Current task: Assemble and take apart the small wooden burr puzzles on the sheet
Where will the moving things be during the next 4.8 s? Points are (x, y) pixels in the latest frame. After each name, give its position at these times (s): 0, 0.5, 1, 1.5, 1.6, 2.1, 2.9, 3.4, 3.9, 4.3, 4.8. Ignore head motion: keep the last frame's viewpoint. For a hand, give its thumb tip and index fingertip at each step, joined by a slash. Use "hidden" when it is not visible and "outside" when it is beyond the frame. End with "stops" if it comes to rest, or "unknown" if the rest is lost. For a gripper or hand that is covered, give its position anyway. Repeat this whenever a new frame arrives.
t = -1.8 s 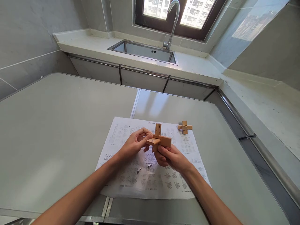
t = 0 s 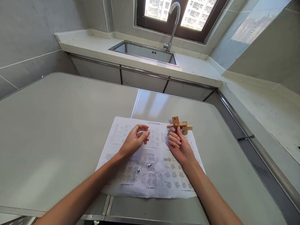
right hand: (177, 127)/(177, 131) (163, 135)/(166, 140) (163, 135)/(166, 140) (163, 135)/(166, 140) (163, 135)/(166, 140) (163, 135)/(166, 140) (163, 135)/(166, 140) (163, 135)/(166, 140) (163, 135)/(166, 140) (176, 127)/(176, 142) (201, 124)/(196, 127)

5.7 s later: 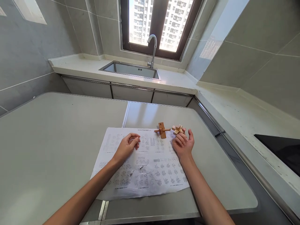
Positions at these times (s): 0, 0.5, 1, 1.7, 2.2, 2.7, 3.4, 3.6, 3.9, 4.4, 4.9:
pale notched wooden block: (179, 130) (157, 142) (146, 145) (141, 145) (139, 146) (139, 152) (141, 148) (141, 148) (141, 147) (145, 140) (143, 143)
pale notched wooden block: (177, 131) (154, 142) (142, 145) (138, 146) (136, 146) (136, 151) (137, 148) (138, 147) (138, 147) (140, 142) (138, 142)
pale notched wooden block: (180, 130) (158, 141) (148, 145) (143, 144) (142, 145) (142, 150) (144, 148) (144, 148) (144, 148) (146, 139) (144, 139)
left hand: (140, 138)/(140, 139) (149, 146)/(149, 142) (150, 155)/(149, 143) (147, 154)/(142, 140) (147, 155)/(141, 143) (147, 162)/(139, 149) (148, 158)/(145, 145) (147, 158)/(147, 143) (146, 157)/(149, 138) (146, 151)/(145, 133) (147, 150)/(144, 134)
right hand: (188, 129)/(186, 131) (165, 138)/(167, 148) (154, 144)/(153, 149) (149, 139)/(146, 141) (144, 147)/(142, 151) (141, 158)/(140, 157) (144, 151)/(142, 156) (145, 148)/(143, 156) (146, 146)/(145, 155) (148, 141)/(147, 147) (148, 138)/(142, 144)

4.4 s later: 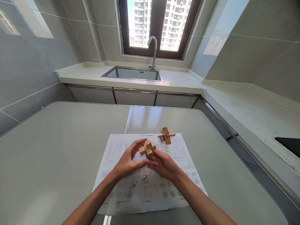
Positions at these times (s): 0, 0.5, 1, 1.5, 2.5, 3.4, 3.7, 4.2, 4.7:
pale notched wooden block: (148, 149) (146, 152) (132, 137) (125, 140) (114, 142) stops
pale notched wooden block: (143, 151) (141, 150) (144, 143) (145, 144) (145, 149) (142, 148) (142, 146) (139, 151) (127, 143)
pale notched wooden block: (150, 148) (147, 146) (150, 142) (151, 143) (148, 142) (148, 147) (147, 147) (142, 150) (130, 141)
left hand: (149, 161)/(148, 140) (151, 159)/(147, 142) (137, 141)/(130, 132) (128, 144)/(125, 134) (146, 153)/(143, 154) (144, 153)/(138, 156) (143, 152)/(139, 152) (144, 154)/(146, 144) (132, 145)/(133, 136)
right hand: (152, 149)/(151, 155) (151, 146)/(145, 152) (154, 144)/(151, 150) (154, 144)/(152, 151) (152, 146)/(151, 144) (148, 153)/(152, 152) (147, 153)/(150, 152) (150, 154)/(144, 149) (150, 156)/(145, 153)

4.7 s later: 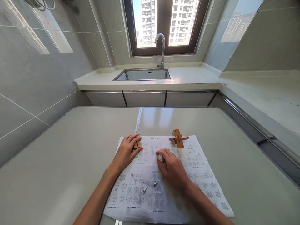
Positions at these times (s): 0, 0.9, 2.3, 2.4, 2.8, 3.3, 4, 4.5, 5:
brown notched wooden slat: (179, 138) (179, 138) (179, 138) (179, 138) (179, 138) (179, 138) (179, 138) (178, 134) (163, 142)
brown slotted wooden slat: (183, 138) (183, 138) (183, 138) (183, 138) (183, 138) (183, 138) (183, 138) (183, 137) (161, 145)
pale notched wooden block: (136, 145) (128, 141) stops
pale notched wooden block: (139, 144) (131, 140) stops
left hand: (142, 147)/(143, 138) (156, 162)/(164, 150) (153, 162)/(164, 151) (153, 162)/(164, 151) (153, 163)/(163, 151) (152, 162)/(163, 151) (153, 160)/(163, 150) (154, 161)/(164, 152) (154, 156)/(156, 146)
right hand: (160, 159)/(156, 156) (161, 159)/(157, 159) (161, 159)/(156, 160) (161, 159)/(156, 160) (161, 159)/(156, 160) (161, 159)/(156, 160) (165, 154)/(168, 139) (169, 149)/(175, 135) (169, 146)/(169, 154)

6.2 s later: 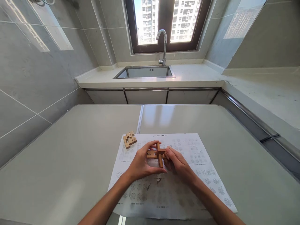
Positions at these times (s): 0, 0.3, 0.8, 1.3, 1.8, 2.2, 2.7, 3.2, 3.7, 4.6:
brown notched wooden slat: (156, 154) (155, 152) (156, 151) (161, 140) (163, 138) (161, 140) (159, 141) (159, 143) (157, 146) (157, 147)
brown slotted wooden slat: (159, 157) (158, 155) (159, 155) (164, 141) (166, 140) (164, 142) (163, 144) (162, 145) (159, 147) (165, 152)
brown notched wooden slat: (161, 151) (159, 149) (159, 147) (158, 156) (154, 146) (155, 149) (155, 150) (153, 152) stops
left hand: (167, 173)/(160, 142) (165, 169)/(158, 141) (166, 168)/(161, 145) (161, 157)/(159, 154) (155, 148)/(154, 143) (156, 151)/(157, 148) (154, 149)/(155, 148) (151, 145)/(151, 139) (150, 141)/(154, 144) (150, 142)/(154, 148)
right hand: (166, 148)/(169, 160) (166, 147)/(163, 148) (165, 148)/(163, 150) (170, 143)/(170, 143) (171, 142)/(170, 143) (169, 143)/(168, 144) (168, 145)/(168, 146) (167, 146)/(166, 146) (168, 147)/(164, 145) (167, 149)/(162, 145)

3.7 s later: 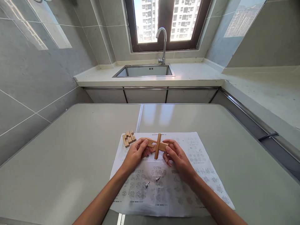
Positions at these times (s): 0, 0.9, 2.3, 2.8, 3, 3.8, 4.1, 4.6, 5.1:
brown notched wooden slat: (156, 145) (156, 146) (157, 146) (158, 147) (157, 147) (158, 147) (158, 147) (155, 149) (150, 151)
brown slotted wooden slat: (158, 146) (163, 151) (166, 151) (168, 152) (167, 153) (168, 151) (170, 151) (169, 150) (165, 151)
left hand: (149, 140)/(153, 143) (149, 141)/(153, 147) (150, 141)/(153, 147) (152, 143)/(154, 150) (151, 142)/(153, 149) (151, 143)/(153, 150) (151, 142)/(152, 149) (147, 139)/(147, 148) (145, 138)/(146, 142)
right hand: (167, 146)/(163, 144) (166, 148)/(161, 144) (167, 147)/(163, 147) (168, 149)/(164, 144) (168, 151)/(164, 147) (169, 149)/(165, 145) (170, 147)/(167, 145) (169, 145)/(166, 148) (165, 146)/(162, 147)

